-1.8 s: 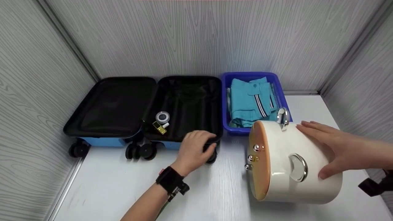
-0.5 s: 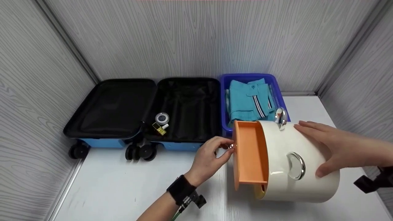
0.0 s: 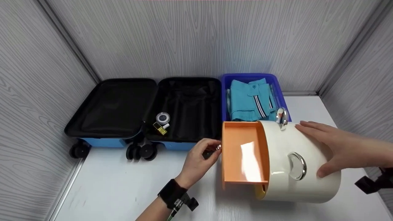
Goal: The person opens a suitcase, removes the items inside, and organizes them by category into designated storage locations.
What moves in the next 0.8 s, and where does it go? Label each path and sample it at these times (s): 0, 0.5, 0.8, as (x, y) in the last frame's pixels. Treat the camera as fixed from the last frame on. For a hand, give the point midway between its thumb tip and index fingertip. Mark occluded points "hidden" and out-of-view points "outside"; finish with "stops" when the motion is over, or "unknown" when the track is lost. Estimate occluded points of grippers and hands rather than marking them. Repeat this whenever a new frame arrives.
left hand: (219, 144) (207, 137) unknown

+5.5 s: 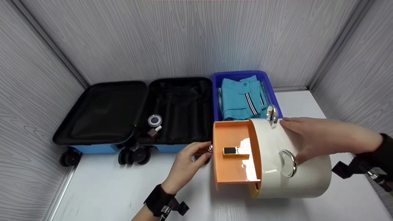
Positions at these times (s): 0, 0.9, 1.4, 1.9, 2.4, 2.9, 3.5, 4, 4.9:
orange drawer: (235, 152) (250, 152) (254, 152) stops
yellow drawer: (253, 190) (253, 190) (253, 190) (253, 190) (249, 163) (243, 160) (235, 160) stops
left hand: (209, 145) (240, 144) (247, 144) (242, 152) (244, 153) (233, 155) (215, 156) (205, 148) unknown

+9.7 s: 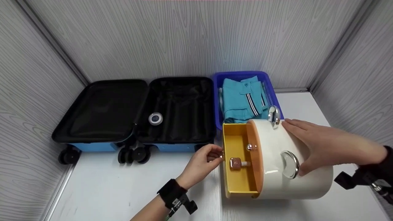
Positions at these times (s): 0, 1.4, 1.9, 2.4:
yellow drawer: (239, 160) (250, 163) stops
left hand: (221, 151) (242, 155) (241, 163) unknown

